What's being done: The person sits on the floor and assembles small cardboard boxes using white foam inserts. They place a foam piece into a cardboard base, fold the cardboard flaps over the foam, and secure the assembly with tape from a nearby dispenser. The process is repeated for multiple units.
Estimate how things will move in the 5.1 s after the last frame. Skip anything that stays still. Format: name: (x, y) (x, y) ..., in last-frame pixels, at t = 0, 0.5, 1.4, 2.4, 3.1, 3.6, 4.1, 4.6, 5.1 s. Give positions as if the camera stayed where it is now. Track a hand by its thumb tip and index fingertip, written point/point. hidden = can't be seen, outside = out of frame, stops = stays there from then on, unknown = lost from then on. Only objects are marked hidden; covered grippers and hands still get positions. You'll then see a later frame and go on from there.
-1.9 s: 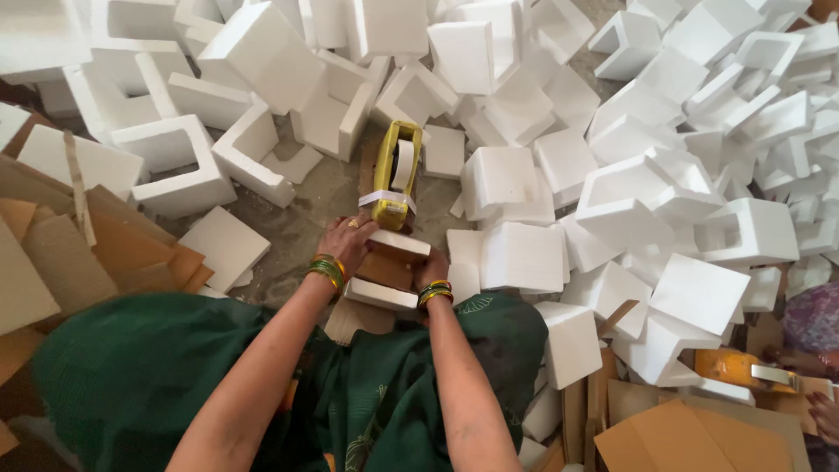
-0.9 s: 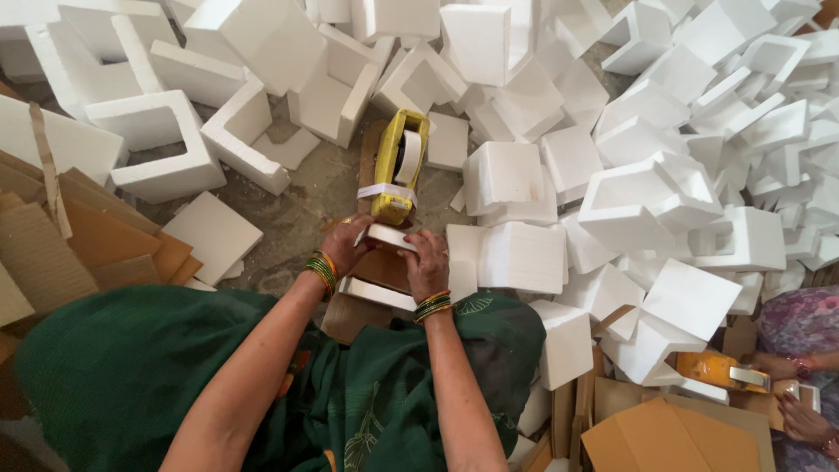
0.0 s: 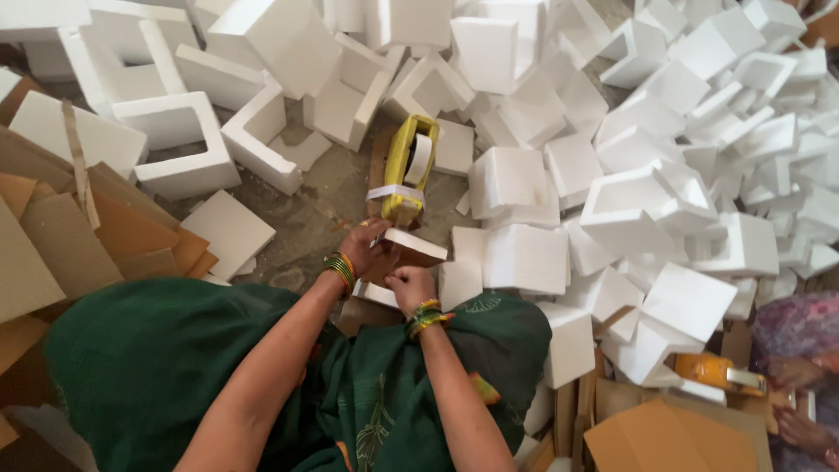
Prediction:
cardboard-wrapped foam insert: (397, 266) (400, 271) (390, 286) (414, 268) (398, 276) (398, 286) (391, 283) (379, 267) (382, 267)
left hand: (386, 244)/(391, 224) (389, 252)/(397, 232) (393, 268)/(396, 241) (389, 252)/(390, 234) (398, 275)/(407, 254) (383, 275)/(363, 175) (378, 267)/(380, 243) (380, 248)/(388, 223) (384, 246)/(391, 229)
right hand: (389, 279)/(391, 279) (391, 267)/(389, 260) (398, 239)/(406, 235) (412, 277)/(466, 242) (425, 273)/(438, 255) (421, 273)/(428, 256) (416, 272)/(428, 249) (396, 255)/(403, 240) (419, 239)/(424, 219)

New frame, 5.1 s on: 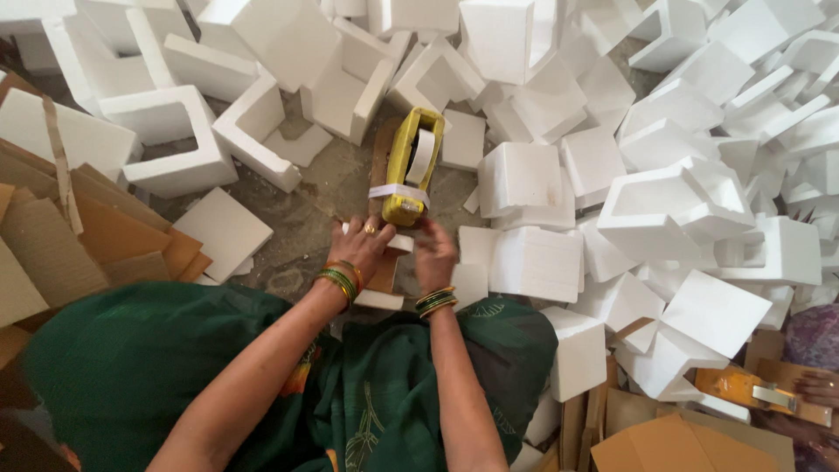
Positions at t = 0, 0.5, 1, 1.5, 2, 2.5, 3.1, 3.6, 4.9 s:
cardboard-wrapped foam insert: (380, 269) (381, 271) (389, 276) (386, 274) (396, 275) stops
left hand: (382, 247)/(389, 229) (381, 248)/(390, 231) (395, 274)/(388, 236) (398, 258)/(383, 228) (390, 245)/(392, 226) (373, 254)/(377, 229) (373, 258)/(376, 234) (378, 260)/(385, 232) (388, 261)/(391, 235)
right hand: (420, 236)/(425, 216) (401, 263)/(399, 264) (397, 260)/(394, 262) (414, 225)/(409, 226) (416, 261)/(412, 247) (416, 267)/(424, 251) (419, 202)/(416, 207) (383, 263)/(383, 268) (394, 231)/(409, 227)

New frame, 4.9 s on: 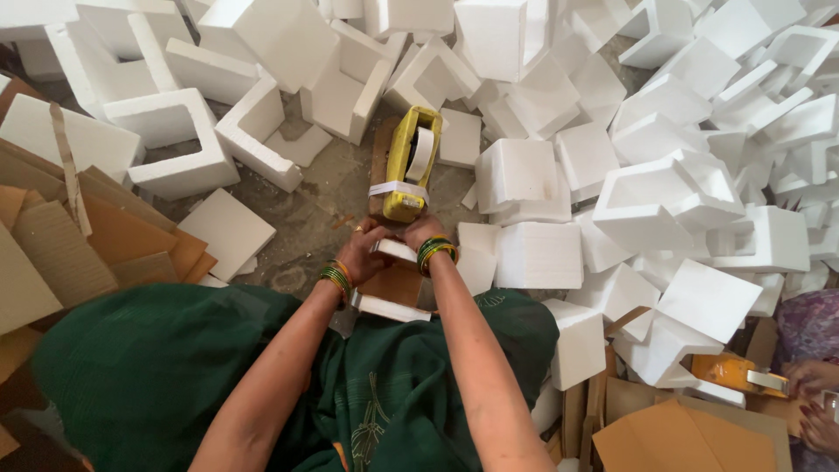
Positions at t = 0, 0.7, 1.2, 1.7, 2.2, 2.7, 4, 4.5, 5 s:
cardboard-wrapped foam insert: (395, 279) (395, 283) (390, 275) (384, 258) (395, 254) (405, 287) (415, 458) outside (227, 251)
left hand: (389, 261)/(392, 235) (363, 293)/(349, 256) (352, 282)/(328, 252) (362, 279)/(333, 260) (369, 277)/(352, 256) (373, 305)/(357, 275) (397, 471)/outside outside (299, 324)/(315, 279)
right hand: (394, 231)/(408, 227) (424, 188)/(425, 196) (388, 311)/(388, 306) (365, 338)/(365, 329) (390, 293)/(394, 288) (457, 236)/(439, 233) (451, 408)/(440, 386) (461, 422)/(441, 379) (459, 280)/(446, 279)

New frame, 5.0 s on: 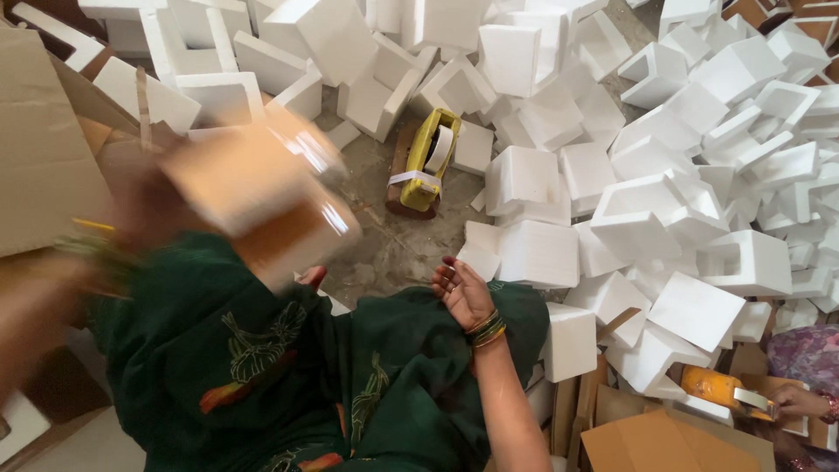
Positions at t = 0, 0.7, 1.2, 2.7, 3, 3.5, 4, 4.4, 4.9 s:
white U-shaped foam insert: (568, 341) (568, 341) (568, 341) (526, 222) (377, 237) (363, 238) (361, 227) (359, 230) (296, 214)
orange-brown cardboard sheet: (649, 444) (649, 444) (649, 444) (649, 444) (649, 444) (649, 444) (649, 444) (633, 434) (498, 262)
left hand: (313, 266)/(332, 230) (331, 229)/(319, 195) (340, 251)/(331, 220) (341, 258)/(341, 229) (322, 253)/(327, 223) (326, 260)/(337, 230) (338, 260)/(341, 232) (336, 263)/(337, 236) (378, 293)/(413, 266)
right hand: (460, 262)/(448, 262) (602, 357)/(611, 354) (544, 378)/(586, 375) (537, 278)/(560, 270) (399, 266)/(382, 268) (418, 263)/(412, 278) (563, 419)/(624, 428) (582, 414)/(610, 423) (516, 320)/(521, 318)

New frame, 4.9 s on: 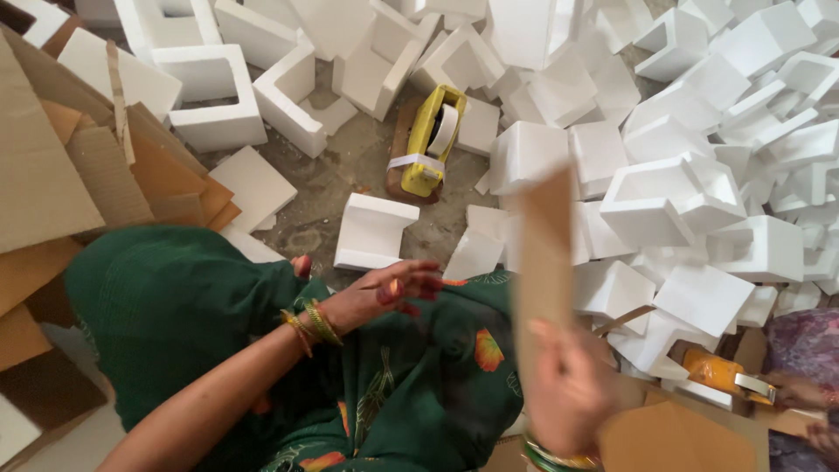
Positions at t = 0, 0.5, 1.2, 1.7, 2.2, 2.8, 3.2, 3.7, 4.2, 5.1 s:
orange-brown cardboard sheet: (548, 282) (445, 274) (459, 303) (476, 320) (439, 333) (482, 321) (458, 334) (415, 347) (382, 264) (625, 206)
orange-brown cardboard strip: hidden hidden hidden hidden hidden hidden hidden (599, 316) (569, 354) (569, 354)
left hand: (401, 296)/(434, 264) (385, 256)/(394, 260) (392, 278)/(404, 269) (423, 307)/(427, 305) (413, 295)/(415, 288) (424, 309)/(431, 305) (401, 268)/(408, 239) (350, 292)/(360, 284) (285, 200)/(293, 192) (409, 215)/(395, 181)
right hand: (546, 327)/(551, 325) (373, 315)/(377, 301) (540, 265)/(536, 254) (544, 283)/(543, 278) (461, 289)/(465, 280) (520, 262)/(521, 258) (476, 261)/(506, 243) (638, 217)/(642, 216) (566, 230)/(589, 191) (673, 312)/(691, 291)

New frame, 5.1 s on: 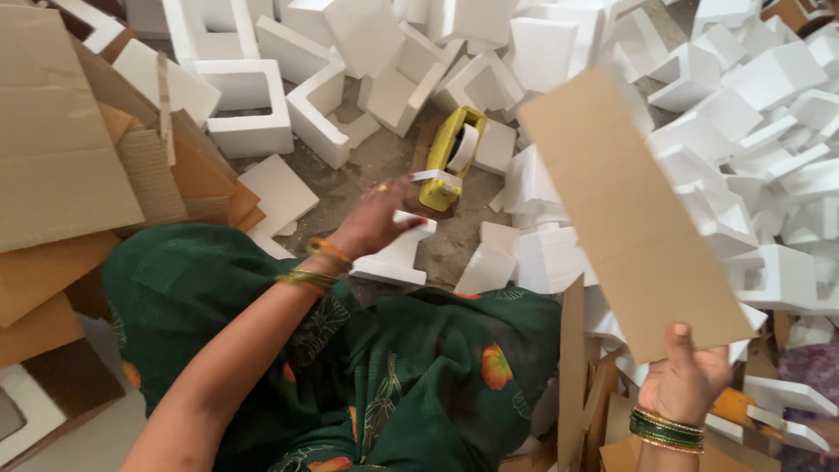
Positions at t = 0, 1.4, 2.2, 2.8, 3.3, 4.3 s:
white U-shaped foam insert: (393, 249) (413, 220) (403, 236) (410, 244) (422, 240) (417, 214)
orange-brown cardboard sheet: (632, 216) (385, 238) (340, 242) (348, 223) (366, 237) (404, 265)
left hand: (419, 222)/(408, 189) (373, 222)/(363, 178) (345, 209)/(331, 205) (337, 205)/(325, 198) (391, 235)/(389, 220) (401, 252)/(412, 227)
right hand: (679, 325)/(697, 305) (454, 269)/(458, 264) (415, 246)/(431, 251) (429, 252)/(447, 254) (415, 252)/(458, 242) (425, 263)/(427, 243)

